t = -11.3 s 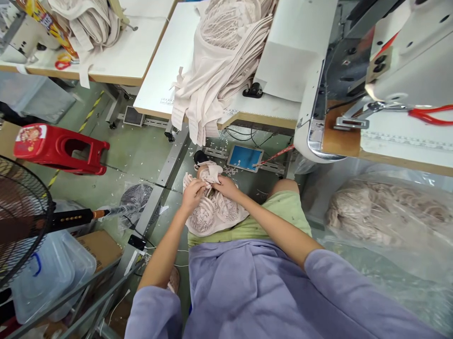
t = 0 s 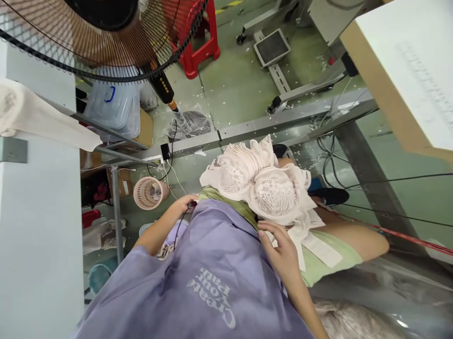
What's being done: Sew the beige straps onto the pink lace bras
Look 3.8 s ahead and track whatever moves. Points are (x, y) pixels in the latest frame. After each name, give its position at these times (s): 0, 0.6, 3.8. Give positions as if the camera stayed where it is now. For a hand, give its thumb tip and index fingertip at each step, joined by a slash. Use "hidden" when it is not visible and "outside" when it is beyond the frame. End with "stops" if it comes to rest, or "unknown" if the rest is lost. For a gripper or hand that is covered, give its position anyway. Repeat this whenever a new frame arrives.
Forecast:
white power bank: hidden (203, 204) (290, 308)
left hand: (202, 197)/(203, 201) (192, 217)/(199, 204) (332, 317)/(337, 330)
right hand: (261, 231)/(258, 226) (237, 239)/(235, 219) (305, 305)/(305, 309)

